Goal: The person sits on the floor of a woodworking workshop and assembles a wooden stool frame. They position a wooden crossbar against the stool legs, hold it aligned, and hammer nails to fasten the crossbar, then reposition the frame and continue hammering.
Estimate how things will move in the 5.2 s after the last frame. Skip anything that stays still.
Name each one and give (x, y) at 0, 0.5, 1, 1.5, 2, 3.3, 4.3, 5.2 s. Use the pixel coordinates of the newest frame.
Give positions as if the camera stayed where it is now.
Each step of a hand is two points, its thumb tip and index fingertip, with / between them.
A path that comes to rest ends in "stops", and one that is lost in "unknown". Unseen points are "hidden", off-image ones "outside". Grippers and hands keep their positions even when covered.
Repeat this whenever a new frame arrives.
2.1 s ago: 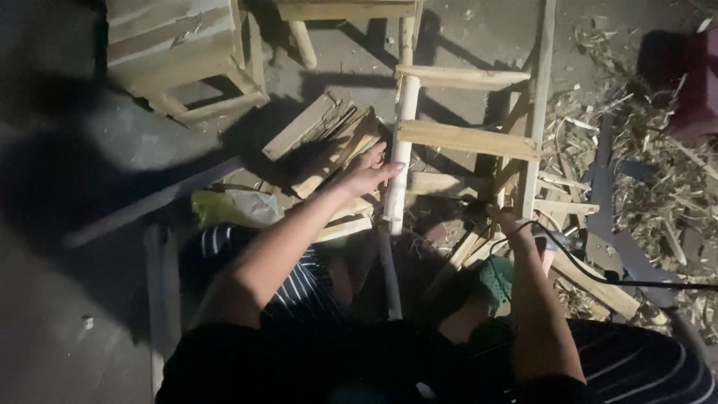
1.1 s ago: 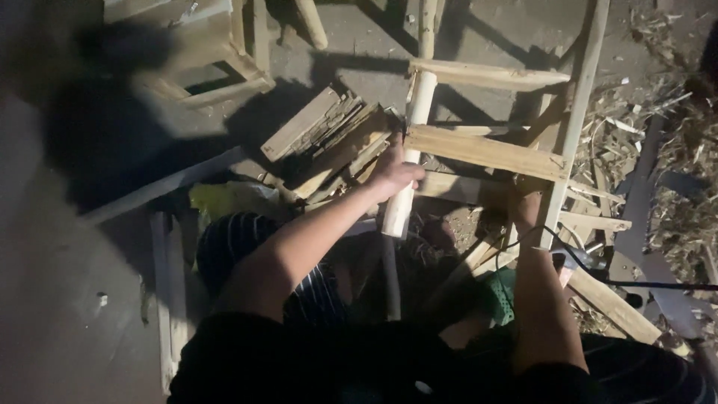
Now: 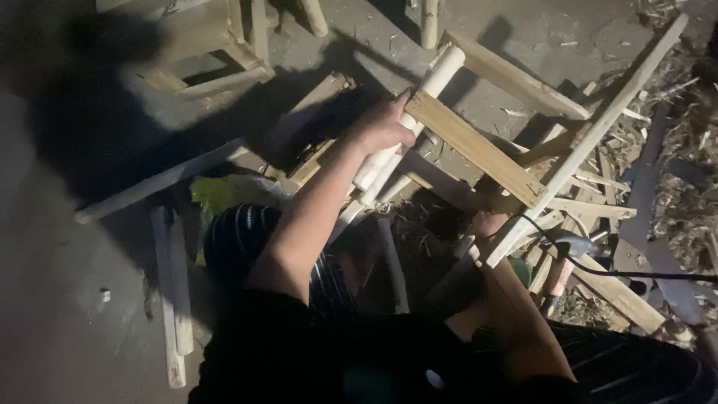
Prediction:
left hand: (409, 141)/(409, 95) (422, 128)/(407, 64) (506, 169)/(506, 159) (466, 114)/(476, 122) (474, 126)/(485, 133) (478, 133)/(489, 138) (531, 187)/(538, 182) (535, 183)/(536, 181)
right hand: (472, 211)/(476, 219) (498, 217)/(507, 197) (545, 188)/(545, 182) (504, 205)/(543, 178) (513, 208)/(543, 179) (534, 185)/(541, 183) (532, 190)/(539, 176) (531, 187)/(538, 176)

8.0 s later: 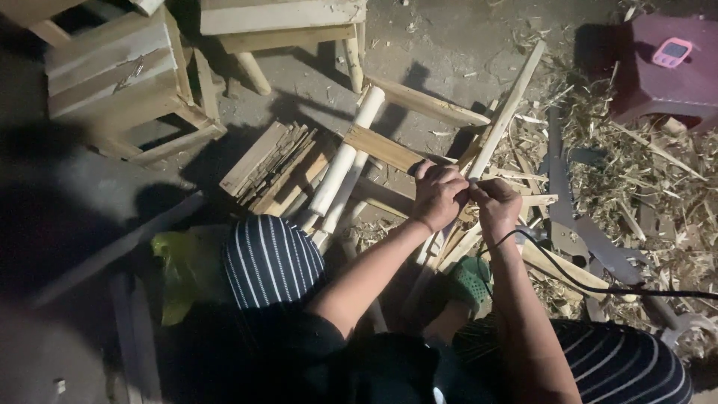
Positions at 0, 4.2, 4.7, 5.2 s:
claw hammer: (521, 254) (532, 202) (535, 206) (521, 203)
left hand: (460, 189)/(468, 187) (451, 180)/(455, 186) (437, 168)/(441, 178) (463, 191)/(464, 194)
right hand: (467, 186)/(471, 184) (539, 223)/(544, 220) (537, 221)/(544, 211) (529, 226)/(528, 221)

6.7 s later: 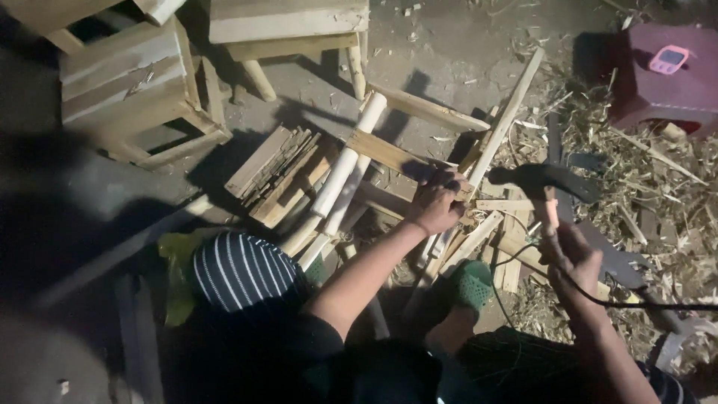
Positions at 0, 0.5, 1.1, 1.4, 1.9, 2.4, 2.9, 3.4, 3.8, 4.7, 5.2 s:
claw hammer: (547, 211) (519, 215) (532, 224) (527, 219) (535, 220) (537, 216) (542, 200) (523, 201) (522, 203) (519, 204) (543, 203)
left hand: (464, 203)/(466, 185) (463, 205)/(466, 186) (466, 203)/(461, 180) (466, 206)/(463, 182) (466, 205)/(464, 180) (471, 205)/(463, 177) (467, 201)/(458, 172) (468, 203)/(456, 170) (467, 202)/(458, 171) stops
right hand: (545, 231)/(541, 228) (529, 229)/(525, 217) (533, 232)/(540, 247) (527, 231)/(530, 236) (528, 238)/(534, 229) (539, 233)/(534, 233) (550, 219)/(536, 224) (534, 234)/(522, 233) (529, 226)/(517, 230) (525, 224)/(515, 234) (541, 225)/(537, 231)

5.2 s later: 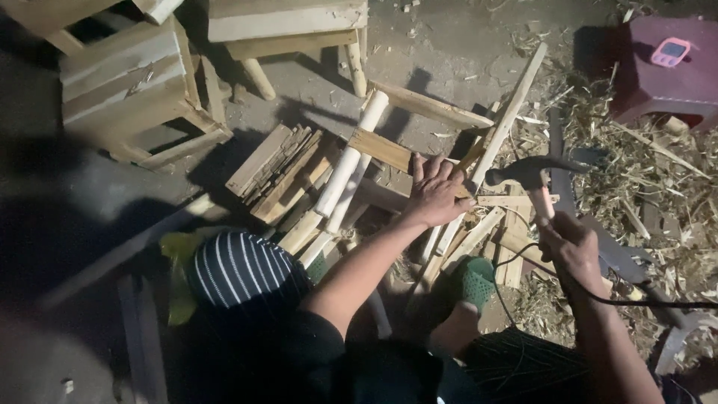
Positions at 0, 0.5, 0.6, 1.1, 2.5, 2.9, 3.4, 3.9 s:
claw hammer: (542, 202) (529, 202) (536, 200) (548, 197) (553, 194) (527, 198) (521, 205) (522, 204)
right hand: (540, 224)/(537, 230) (528, 225)/(527, 228) (533, 222)/(530, 230) (546, 221)/(540, 227) (551, 231)/(552, 217) (536, 224)/(540, 213) (534, 223)/(540, 228) (532, 224)/(531, 224)

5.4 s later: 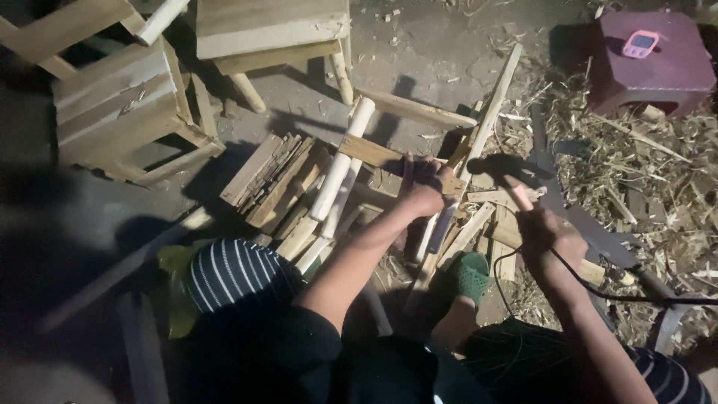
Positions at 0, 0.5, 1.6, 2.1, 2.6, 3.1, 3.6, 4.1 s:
claw hammer: (519, 194) (496, 203) (499, 208) (497, 207) (497, 206) (496, 213) (533, 214) (507, 253)
left hand: (454, 197)/(445, 173) (448, 199)/(445, 176) (451, 200)/(445, 178) (449, 202)/(444, 178) (449, 203)/(445, 180) (450, 201)/(441, 182) (445, 195)/(435, 180) (454, 216)/(435, 195)
right hand: (517, 211)/(525, 205) (502, 219)/(505, 207) (510, 219)/(522, 224) (506, 220)/(507, 199) (507, 221)/(501, 203) (505, 227)/(514, 223) (537, 229)/(541, 229) (507, 266)/(511, 263)

